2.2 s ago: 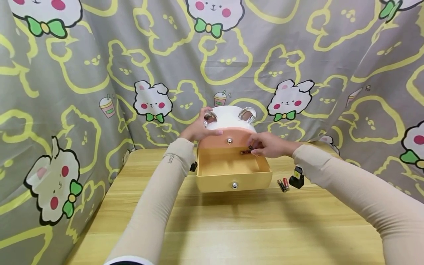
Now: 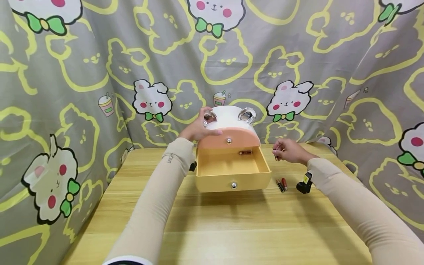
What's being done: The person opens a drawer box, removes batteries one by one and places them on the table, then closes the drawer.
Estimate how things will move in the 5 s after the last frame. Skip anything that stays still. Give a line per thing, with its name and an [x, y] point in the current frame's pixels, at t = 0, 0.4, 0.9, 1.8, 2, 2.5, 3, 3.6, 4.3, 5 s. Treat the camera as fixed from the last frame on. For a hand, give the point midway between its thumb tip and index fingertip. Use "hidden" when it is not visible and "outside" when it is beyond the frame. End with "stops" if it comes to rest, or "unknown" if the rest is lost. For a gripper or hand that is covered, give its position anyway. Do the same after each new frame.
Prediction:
black and gold battery: [276, 156] [276, 161] [273, 166] [272, 172] stops
right hand: [275, 152] [276, 157] [273, 163] [272, 171] [272, 172] [271, 174] [273, 173] [272, 162] [255, 149] [240, 163]

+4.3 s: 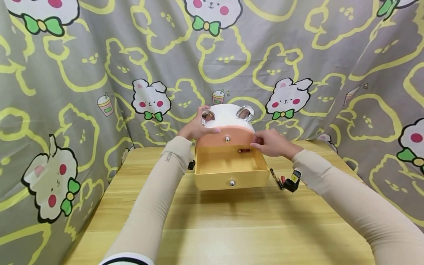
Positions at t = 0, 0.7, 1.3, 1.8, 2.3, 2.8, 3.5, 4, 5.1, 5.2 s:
right hand: [254, 147] [238, 161] [238, 160] [235, 163] [234, 163] [234, 161] [236, 164] [235, 164] [240, 167] [242, 169]

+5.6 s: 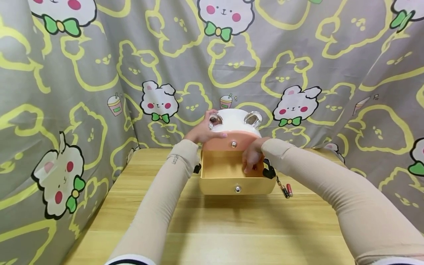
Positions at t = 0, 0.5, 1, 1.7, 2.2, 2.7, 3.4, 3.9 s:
dark red battery: hidden [253, 173] [252, 173] [245, 172] [241, 166] [242, 163] [246, 161] [252, 158]
right hand: [249, 175] [249, 176] [246, 174] [243, 169] [240, 163] [240, 162] [243, 157] [247, 154]

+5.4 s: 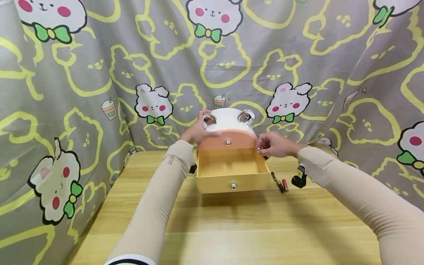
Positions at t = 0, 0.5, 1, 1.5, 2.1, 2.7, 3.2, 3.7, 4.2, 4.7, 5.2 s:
dark red battery: [264, 155] [268, 157] [271, 158] [278, 161] [284, 168] [289, 176] [292, 180] [293, 184] stops
right hand: [259, 152] [264, 154] [268, 155] [277, 158] [283, 164] [287, 172] [291, 177] [293, 181] [290, 184] [291, 184] [293, 182]

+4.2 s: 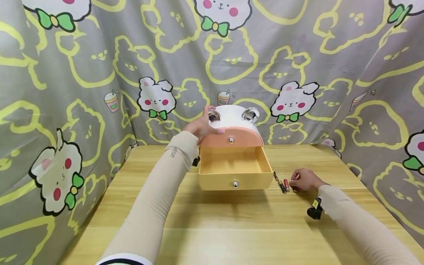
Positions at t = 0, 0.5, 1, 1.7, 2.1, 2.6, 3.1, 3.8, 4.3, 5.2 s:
yellow drawer with silver knob: [235, 173] [235, 173] [235, 173] [235, 173] [235, 173] [235, 173] [235, 173] [235, 172] [232, 169] [231, 159]
right hand: [293, 185] [293, 184] [295, 182] [281, 180] [270, 187] [240, 200] [235, 184] [234, 183] [230, 179] [229, 164]

